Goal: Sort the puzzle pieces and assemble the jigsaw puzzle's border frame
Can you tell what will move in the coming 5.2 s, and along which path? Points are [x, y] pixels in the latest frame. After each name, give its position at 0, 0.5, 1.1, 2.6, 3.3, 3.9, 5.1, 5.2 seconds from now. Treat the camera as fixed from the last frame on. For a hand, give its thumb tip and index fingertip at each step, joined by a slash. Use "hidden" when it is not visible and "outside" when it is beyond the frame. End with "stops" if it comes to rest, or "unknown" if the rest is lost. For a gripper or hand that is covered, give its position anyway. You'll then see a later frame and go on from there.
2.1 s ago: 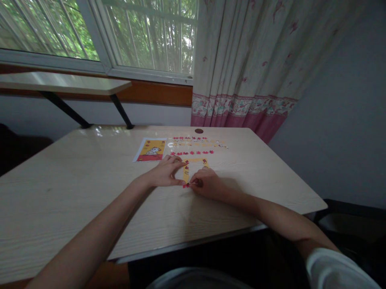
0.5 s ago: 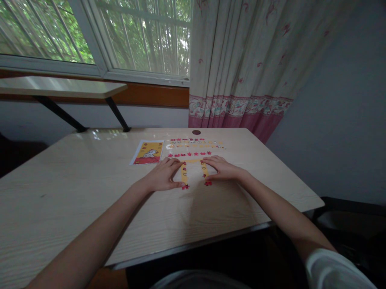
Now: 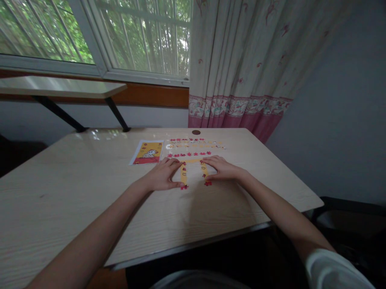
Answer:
red puzzle piece: [189, 154] [189, 154] [189, 154] [191, 168] [183, 190] stops
left hand: [184, 185]/[184, 165] [184, 183]/[185, 165] [184, 176]/[185, 164] [189, 170]/[189, 172] [176, 189]/[182, 188] [177, 195]/[181, 197] [180, 195]/[183, 195] [180, 195]/[183, 195]
right hand: [207, 181]/[201, 161] [191, 155]/[191, 154] [192, 154]/[190, 153] [195, 170]/[194, 166] [187, 195]/[188, 190] [189, 196]/[186, 191] [193, 190]/[188, 190] [194, 190]/[188, 190]

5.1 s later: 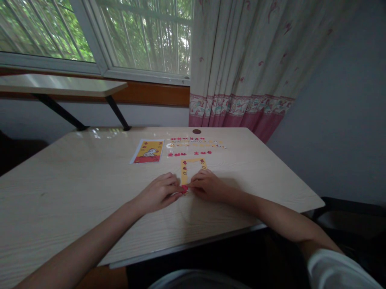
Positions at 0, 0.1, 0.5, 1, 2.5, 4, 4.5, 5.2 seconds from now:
red puzzle piece: [183, 153] [183, 153] [183, 153] [183, 153] [185, 156] [186, 173] [189, 188] [185, 195]
left hand: [181, 194]/[183, 194] [181, 194]/[183, 194] [180, 194]/[184, 192] [179, 193]/[185, 188] [173, 185]/[180, 184] [182, 177]/[182, 172] [178, 185]/[181, 171] [182, 193]/[183, 177]
right hand: [194, 189]/[189, 190] [194, 189]/[189, 190] [195, 190]/[188, 187] [208, 176]/[203, 163] [187, 157]/[186, 155] [191, 175]/[191, 173] [193, 188]/[194, 189] [192, 195]/[191, 196]

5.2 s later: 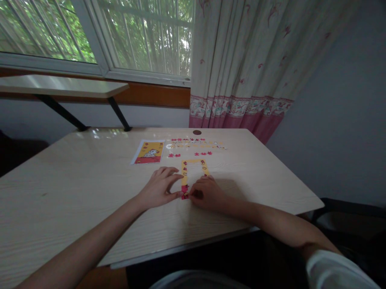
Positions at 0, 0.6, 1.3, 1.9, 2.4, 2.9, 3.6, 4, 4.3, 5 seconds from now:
red puzzle piece: [210, 153] [210, 153] [210, 153] [209, 153] [214, 159] [217, 161] [216, 164] [202, 172] [198, 166] [203, 165]
left hand: [183, 194]/[183, 178] [182, 191]/[183, 178] [183, 193]/[184, 176] [182, 193]/[184, 175] [182, 189]/[183, 174] [180, 184]/[183, 174] [195, 175]/[197, 172] [199, 174]/[199, 176] [197, 167]/[196, 170] [184, 169]/[185, 166]
right hand: [192, 196]/[192, 197] [192, 200]/[189, 198] [208, 177]/[205, 162] [211, 162]/[210, 153] [214, 159]/[215, 159] [217, 162]/[216, 161] [215, 167]/[215, 165] [202, 175]/[202, 171] [202, 170]/[202, 163] [206, 169]/[205, 163]

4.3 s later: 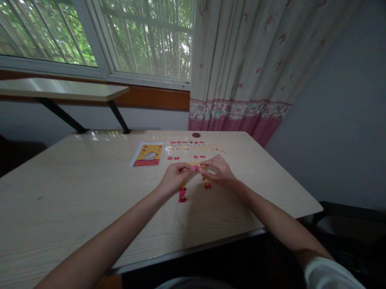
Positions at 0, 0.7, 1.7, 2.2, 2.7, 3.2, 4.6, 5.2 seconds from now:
red puzzle piece: [197, 169] [202, 168] [209, 190] stops
left hand: [196, 170]/[195, 173] [183, 172]/[184, 169] [201, 198]/[207, 195] [202, 199]/[208, 195] [202, 199]/[207, 196] [199, 196]/[204, 189] [175, 160]/[175, 159] [175, 160]/[176, 159]
right hand: [201, 173]/[201, 166] [205, 172]/[204, 166] [213, 195]/[211, 188] [214, 194]/[210, 189] [214, 193]/[208, 190] [214, 191]/[209, 189] [213, 185]/[208, 181] [213, 184]/[209, 180]

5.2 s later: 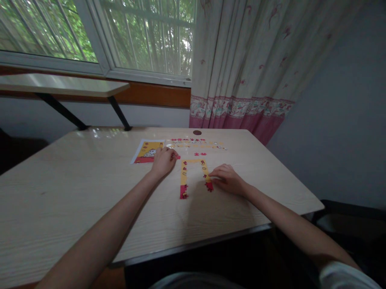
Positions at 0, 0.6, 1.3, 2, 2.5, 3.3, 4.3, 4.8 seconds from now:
red puzzle piece: [178, 157] [206, 172] [215, 172] [211, 191] stops
left hand: [176, 157]/[177, 156] [208, 177]/[203, 174] [191, 174]/[193, 174] [203, 200]/[209, 197] [204, 201]/[210, 195] [183, 178]/[187, 166] [185, 177]/[187, 164] [186, 184]/[187, 164]
right hand: [213, 181]/[209, 177] [211, 180]/[209, 174] [217, 177]/[216, 173] [214, 196]/[214, 190] [216, 197]/[214, 195] [206, 172]/[203, 163] [207, 172]/[203, 162] [206, 179]/[203, 162]

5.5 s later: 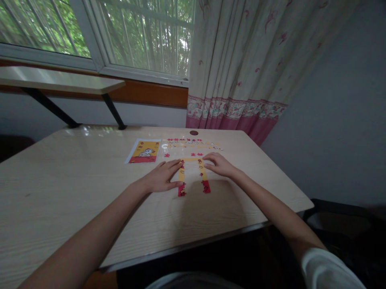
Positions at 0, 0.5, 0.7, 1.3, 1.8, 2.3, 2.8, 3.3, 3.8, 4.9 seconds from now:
red puzzle piece: [193, 154] [194, 154] [194, 155] [201, 157] [193, 173] [193, 170] [195, 169] [187, 193] stops
left hand: [182, 184]/[184, 165] [182, 182]/[182, 165] [181, 182]/[182, 164] [182, 177]/[183, 165] [192, 176]/[193, 179] [191, 173]/[190, 176] [188, 173]/[189, 171] [180, 190]/[183, 168] stops
right hand: [205, 166]/[203, 160] [195, 156]/[195, 154] [194, 156]/[194, 153] [201, 161]/[200, 161] [195, 172]/[195, 168] [195, 173]/[195, 167] [197, 173]/[198, 168] [191, 197]/[191, 193] [191, 195]/[190, 192] [196, 177]/[195, 175]

